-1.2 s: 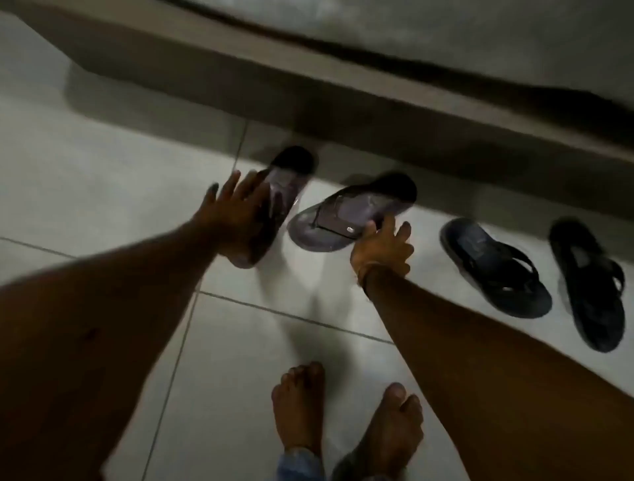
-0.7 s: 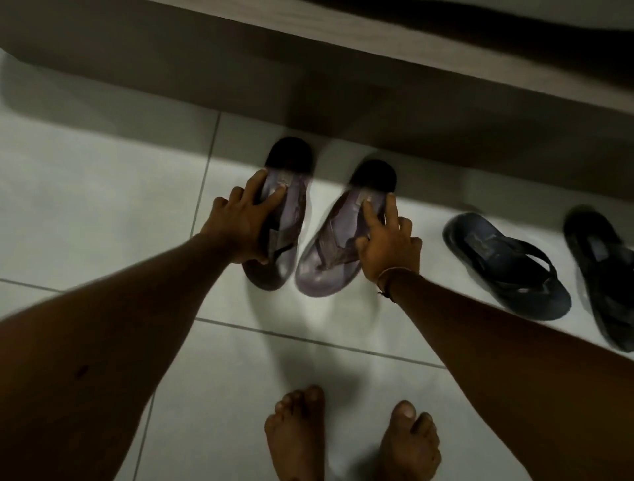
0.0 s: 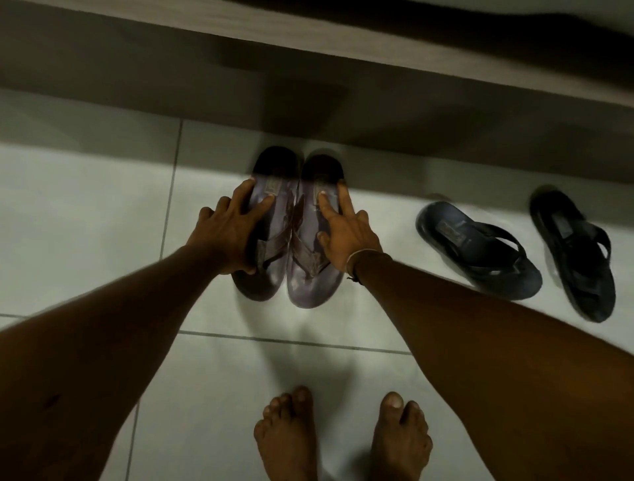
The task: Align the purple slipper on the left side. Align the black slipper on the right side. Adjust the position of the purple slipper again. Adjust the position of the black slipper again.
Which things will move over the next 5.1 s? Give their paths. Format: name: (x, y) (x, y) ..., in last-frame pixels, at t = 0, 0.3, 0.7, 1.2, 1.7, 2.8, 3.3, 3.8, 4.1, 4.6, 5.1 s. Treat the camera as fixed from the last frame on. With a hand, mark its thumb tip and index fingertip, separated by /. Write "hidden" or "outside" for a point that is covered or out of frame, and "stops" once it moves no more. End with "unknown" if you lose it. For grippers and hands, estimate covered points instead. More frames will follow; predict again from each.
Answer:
purple flip-flop slipper: (268, 223) (273, 222) (273, 222) (273, 222) (273, 222) (269, 219) (269, 242) (267, 258) (268, 259) (268, 253) (268, 253)
purple flip-flop slipper: (317, 231) (321, 229) (321, 229) (321, 229) (321, 229) (320, 229) (318, 244) (316, 261) (318, 263) (327, 257) (327, 257)
black flip-flop slipper: (478, 250) (478, 250) (486, 249) (490, 237) (497, 239) stops
black flip-flop slipper: (574, 255) (574, 255) (578, 252) (545, 250) stops
left hand: (262, 276)/(272, 191) (303, 255)/(300, 177) (576, 303)/(490, 230) (512, 285)/(527, 215) (514, 288)/(543, 217) (254, 280)/(260, 197) (257, 304)/(257, 222) (255, 322)/(254, 240) (256, 331)/(246, 228) (487, 302)/(475, 220) (499, 296)/(510, 220)
right hand: (321, 233)/(321, 192) (378, 245)/(380, 212) (593, 284)/(614, 237) (565, 299)/(575, 229) (559, 279)/(578, 228) (318, 284)/(332, 210) (319, 299)/(328, 226) (321, 316)/(326, 242) (321, 326)/(340, 236) (542, 307)/(585, 262) (554, 303)/(564, 232)

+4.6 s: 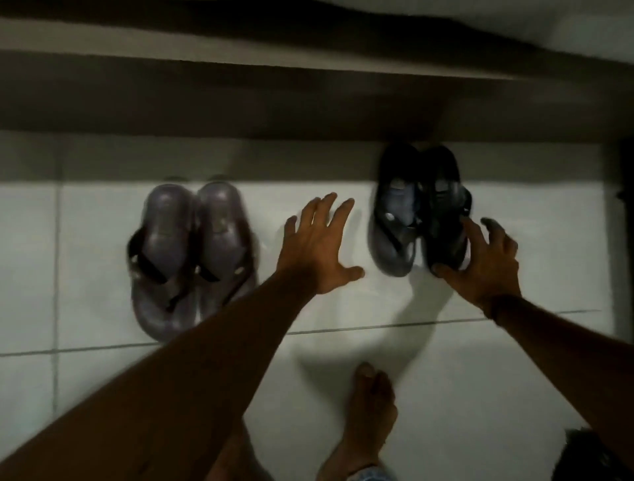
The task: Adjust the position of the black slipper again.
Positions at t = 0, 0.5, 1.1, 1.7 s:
black flip-flop slipper: (395, 210) (398, 209) (394, 251) (394, 254)
black flip-flop slipper: (445, 210) (440, 211) (435, 252) (436, 254)
left hand: (369, 269)/(350, 194) (397, 263)/(399, 190) (396, 308)/(395, 234) (396, 310)/(395, 234)
right hand: (432, 266)/(465, 219) (452, 262)/(454, 194) (445, 305)/(447, 236) (445, 306)/(448, 234)

